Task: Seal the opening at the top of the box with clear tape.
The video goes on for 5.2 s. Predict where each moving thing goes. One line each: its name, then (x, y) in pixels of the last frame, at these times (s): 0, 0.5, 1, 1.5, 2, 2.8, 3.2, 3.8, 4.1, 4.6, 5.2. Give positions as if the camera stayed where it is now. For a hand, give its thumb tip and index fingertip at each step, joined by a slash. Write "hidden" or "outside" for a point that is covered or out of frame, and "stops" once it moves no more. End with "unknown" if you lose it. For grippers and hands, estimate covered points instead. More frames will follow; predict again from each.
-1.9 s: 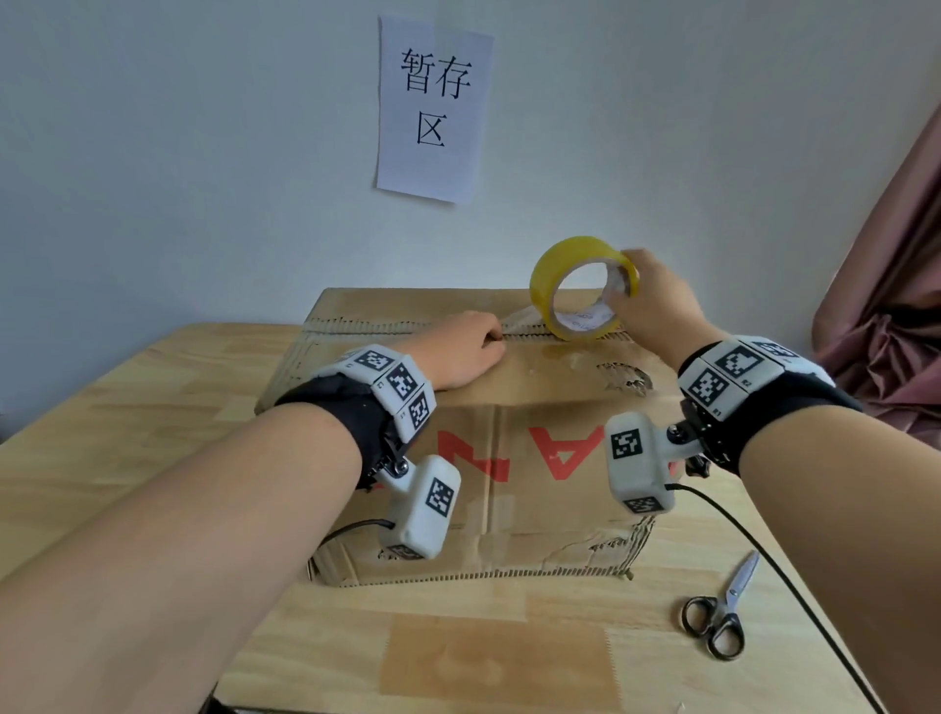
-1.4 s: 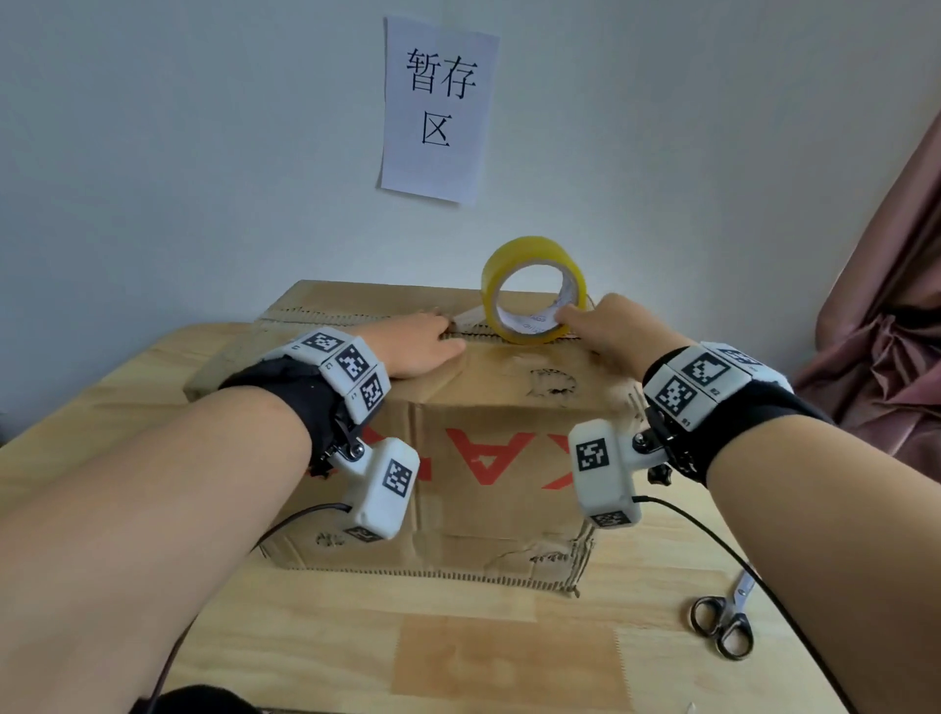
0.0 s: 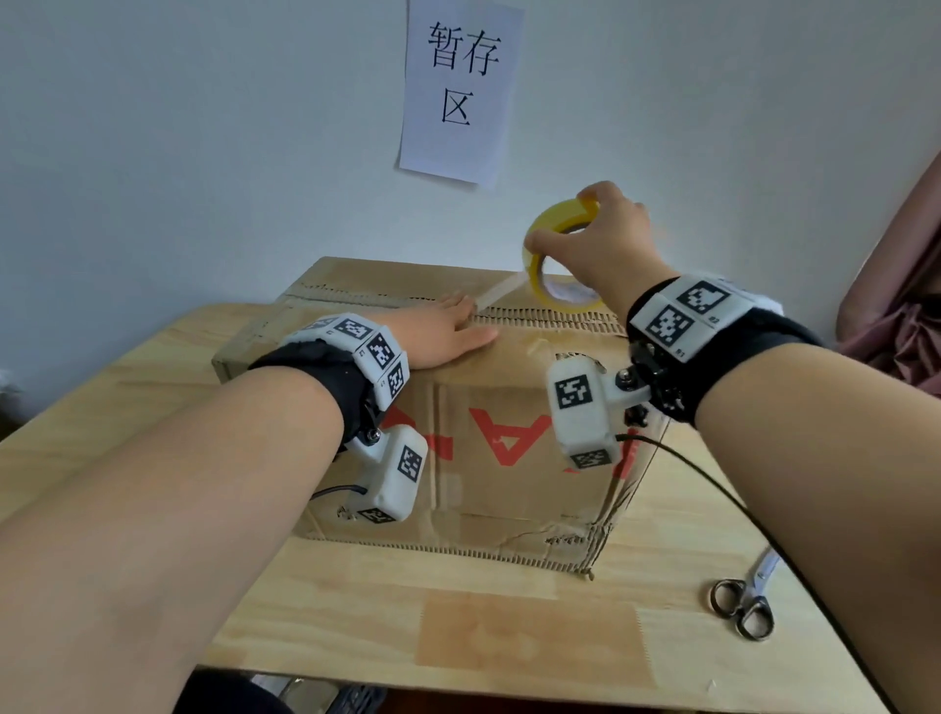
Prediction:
yellowish roll of clear tape: (570, 256) (585, 278) (589, 276) (588, 279) (584, 277) (624, 274) (608, 277) (615, 277) (606, 277) (611, 277) (610, 266)
left hand: (493, 329)/(469, 297) (535, 337)/(501, 317) (442, 313)/(426, 334) (486, 316)/(475, 340) (523, 331)/(507, 313) (519, 330)/(508, 316) (536, 325)/(528, 326) (548, 336)/(518, 312) (499, 318)/(488, 307) (556, 330)/(539, 313) (549, 329)/(540, 310)
right hand: (528, 233)/(579, 196) (541, 264)/(584, 225) (545, 261)/(592, 225) (543, 267)/(588, 228) (547, 242)/(593, 217) (578, 265)/(652, 227) (567, 263)/(622, 228) (572, 264)/(631, 226) (563, 270)/(616, 225) (567, 264)/(625, 226) (573, 238)/(639, 222)

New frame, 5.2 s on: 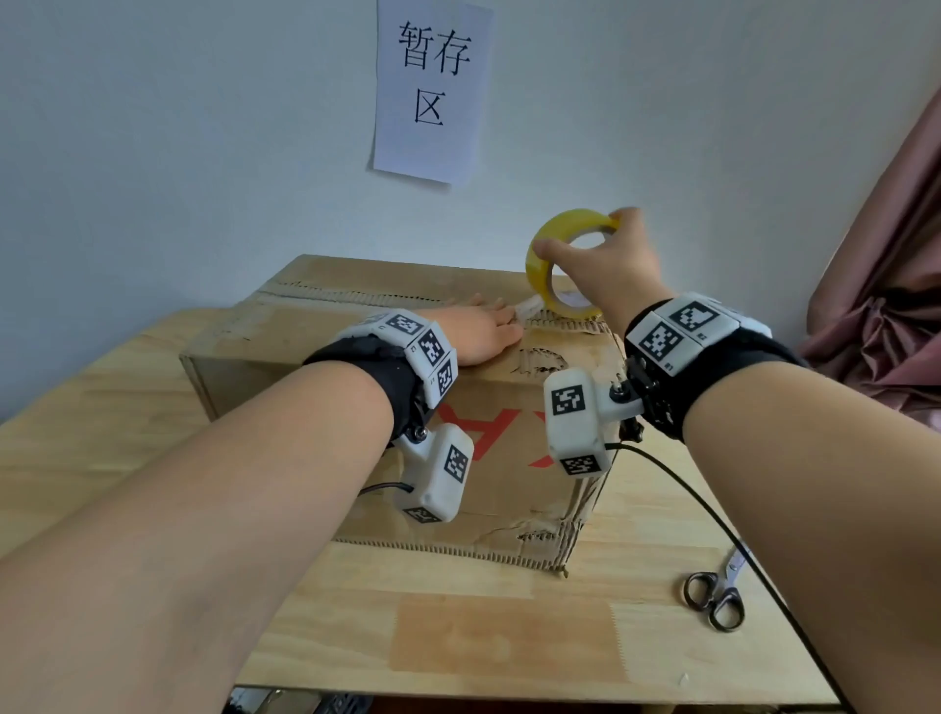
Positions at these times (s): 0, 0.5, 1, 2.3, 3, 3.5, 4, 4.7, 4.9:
yellowish roll of clear tape: (575, 264) (597, 272) (592, 273) (585, 255) (663, 296) (671, 296) (672, 292) (660, 358) (646, 365)
left hand: (516, 327)/(509, 309) (517, 328)/(507, 309) (526, 317)/(499, 327) (536, 326)/(535, 305) (565, 331)/(546, 325) (582, 329)/(548, 338) (585, 331)/(574, 316) (583, 325)/(568, 323) (556, 320)/(541, 353)
right hand: (536, 236)/(602, 219) (552, 270)/(622, 219) (548, 258)/(601, 222) (546, 231)/(610, 216) (624, 260)/(692, 265) (623, 272)/(697, 255) (611, 277)/(687, 249) (639, 314)/(703, 319) (605, 307)/(583, 310)

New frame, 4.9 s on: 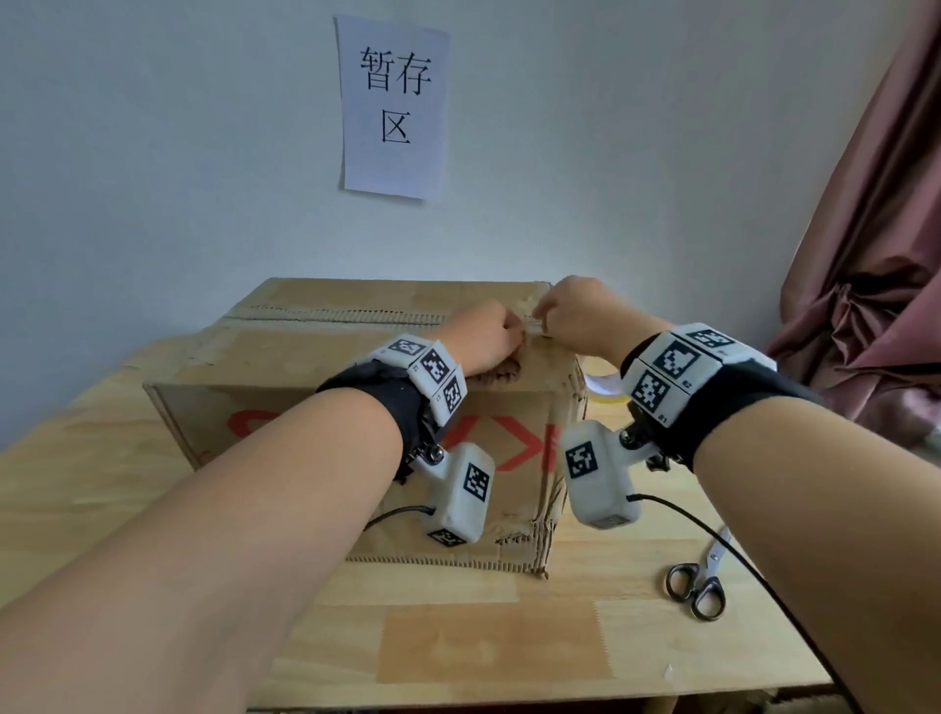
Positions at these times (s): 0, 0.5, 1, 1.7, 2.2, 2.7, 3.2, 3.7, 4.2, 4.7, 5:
brown cardboard box: (385, 418) (385, 418) (385, 418) (395, 406) (447, 392) (465, 372) stops
yellowish roll of clear tape: (603, 371) (603, 371) (603, 371) (603, 371) (603, 371) (603, 371) (474, 407) (472, 424) (473, 436) (477, 448) (476, 445)
left hand: (516, 326)/(504, 359) (424, 322)/(405, 355) (264, 314)/(251, 356) (417, 396)/(441, 334) (446, 309)/(427, 353) (420, 347)/(407, 317) (448, 337)/(464, 326) (468, 335)/(478, 325) (481, 350)/(478, 324) (478, 364)/(471, 324) (478, 368)/(467, 327)
right hand: (562, 311)/(544, 314) (505, 345)/(511, 329) (482, 343)/(505, 330) (538, 313)/(535, 336) (551, 302)/(537, 305) (526, 336)/(526, 322) (478, 348)/(492, 385) (465, 373)/(475, 405) (458, 386)/(483, 414) (466, 404)/(489, 426) (462, 422)/(478, 436)

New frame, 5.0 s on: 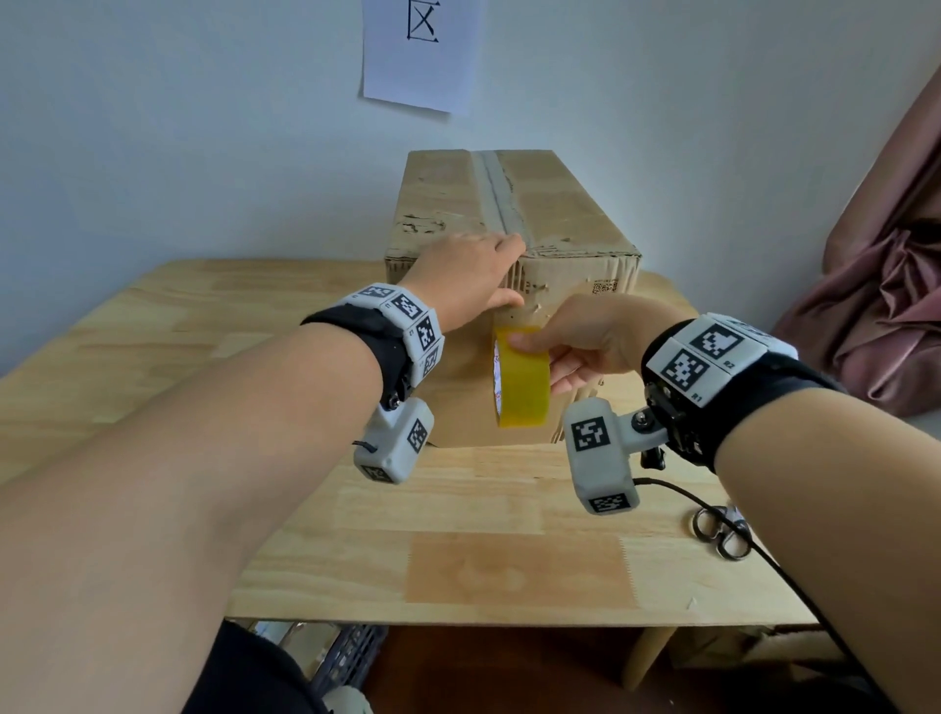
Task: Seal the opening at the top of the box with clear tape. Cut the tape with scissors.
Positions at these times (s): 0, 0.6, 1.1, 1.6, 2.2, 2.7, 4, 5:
yellowish roll of clear tape: (522, 375) (522, 387) (523, 395) (523, 395) (523, 395) (523, 395) (469, 379) (461, 380)
black-handled scissors: (726, 524) (726, 524) (726, 524) (733, 518) (739, 511) (691, 414) (573, 316) (593, 371)
left hand: (522, 295)/(511, 249) (521, 313)/(513, 248) (523, 256)/(506, 260) (640, 310)/(628, 305) (640, 433)/(635, 432) (631, 405)/(631, 403) (465, 315)/(440, 310) (453, 316)/(457, 320)
right hand: (506, 351)/(521, 367) (524, 372)/(529, 381) (539, 318)/(553, 355) (692, 355)/(689, 371) (711, 503)/(716, 498) (680, 415)/(690, 415) (538, 344)/(580, 314) (562, 383)/(583, 381)

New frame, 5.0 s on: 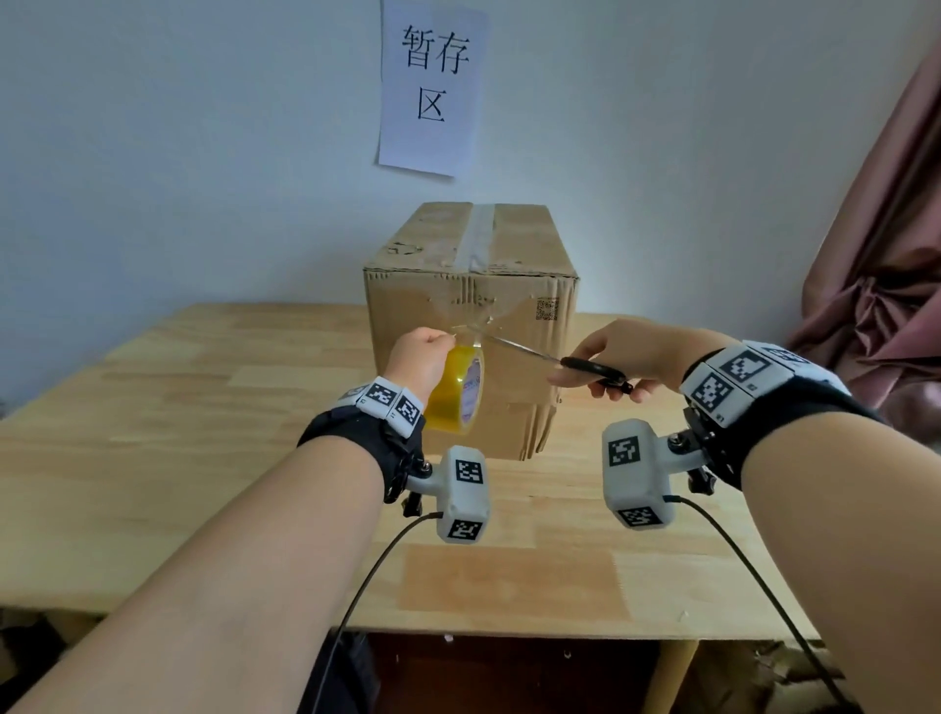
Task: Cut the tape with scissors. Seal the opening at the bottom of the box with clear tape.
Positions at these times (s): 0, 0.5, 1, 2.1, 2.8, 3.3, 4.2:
yellowish roll of clear tape: (456, 387) (458, 389) (458, 389) (448, 405) (565, 457) (626, 447) (593, 451)
black-handled scissors: (566, 362) (537, 350) (527, 347) (517, 357) (684, 462) (711, 483) hidden
left hand: (450, 331)/(453, 337) (448, 336)/(457, 344) (450, 341)/(447, 353) (441, 353)/(428, 368) (582, 434)/(584, 409) (640, 454)/(661, 439) (471, 326)/(480, 296)
right hand: (542, 379)/(564, 384) (519, 368)/(546, 378) (510, 369)/(532, 377) (498, 380)/(543, 381) (652, 476)/(708, 492) (708, 491)/(727, 496) (531, 356)/(527, 328)

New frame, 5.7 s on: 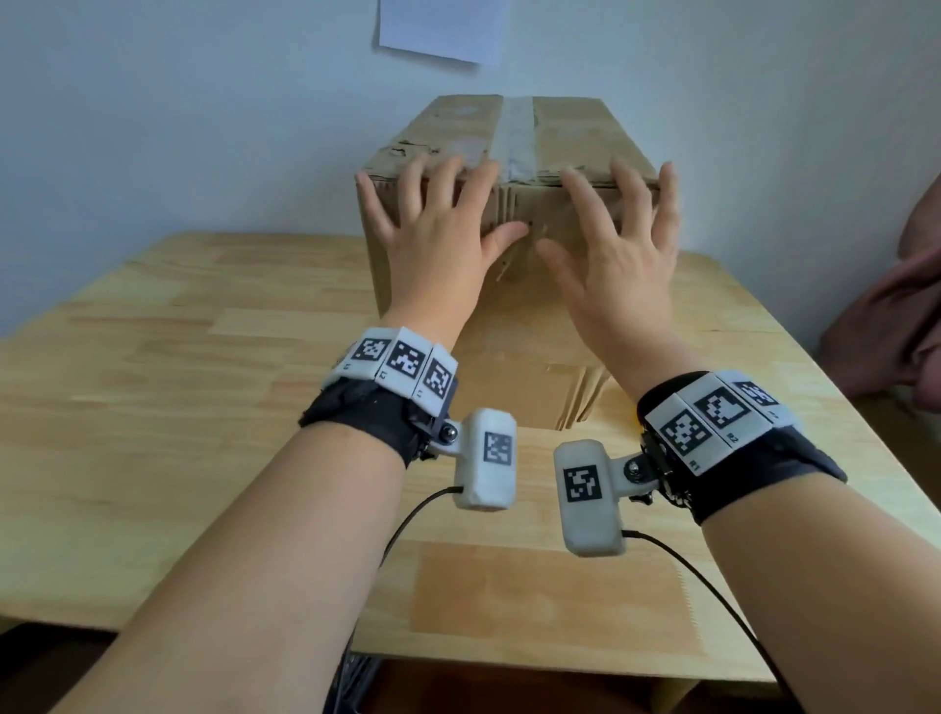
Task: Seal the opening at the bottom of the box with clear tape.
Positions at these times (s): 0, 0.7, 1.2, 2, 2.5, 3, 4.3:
brown cardboard box: (515, 247) (532, 260) (553, 275) stops
yellowish roll of clear tape: (641, 420) (641, 420) (683, 411) (598, 459) (550, 395) (525, 419) (567, 389)
left hand: (521, 230)/(492, 179) (454, 258)/(393, 253) (432, 280)/(414, 317) (595, 443)/(584, 399) (570, 426)/(551, 343) (551, 350)/(549, 384) (557, 295)/(561, 334)
right hand: (545, 237)/(568, 175) (593, 274)/(645, 256) (683, 444)/(678, 442) (602, 415)/(612, 433) (593, 321)/(546, 374) (549, 381)/(533, 379) (600, 296)/(600, 343)

